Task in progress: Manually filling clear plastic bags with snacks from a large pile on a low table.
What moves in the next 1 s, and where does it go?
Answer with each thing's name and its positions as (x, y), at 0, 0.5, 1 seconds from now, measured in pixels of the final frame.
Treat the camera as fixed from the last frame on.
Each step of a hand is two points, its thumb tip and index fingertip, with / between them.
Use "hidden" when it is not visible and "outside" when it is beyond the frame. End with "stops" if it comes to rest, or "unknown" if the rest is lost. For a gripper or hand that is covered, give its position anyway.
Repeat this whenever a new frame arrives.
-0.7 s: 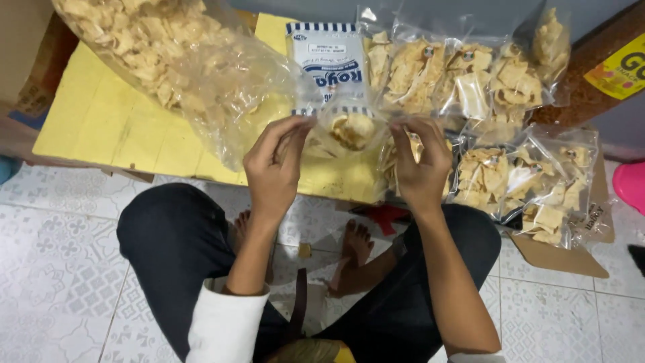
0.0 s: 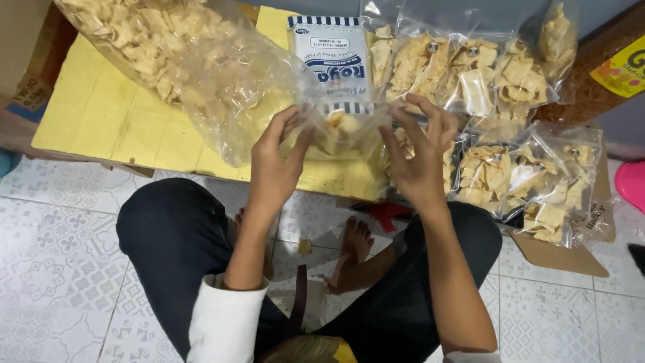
small clear plastic bag of chips: (343, 131) (347, 148) (348, 132)
right hand: (390, 123)/(391, 113) (388, 130)/(395, 122) (395, 126)/(395, 127)

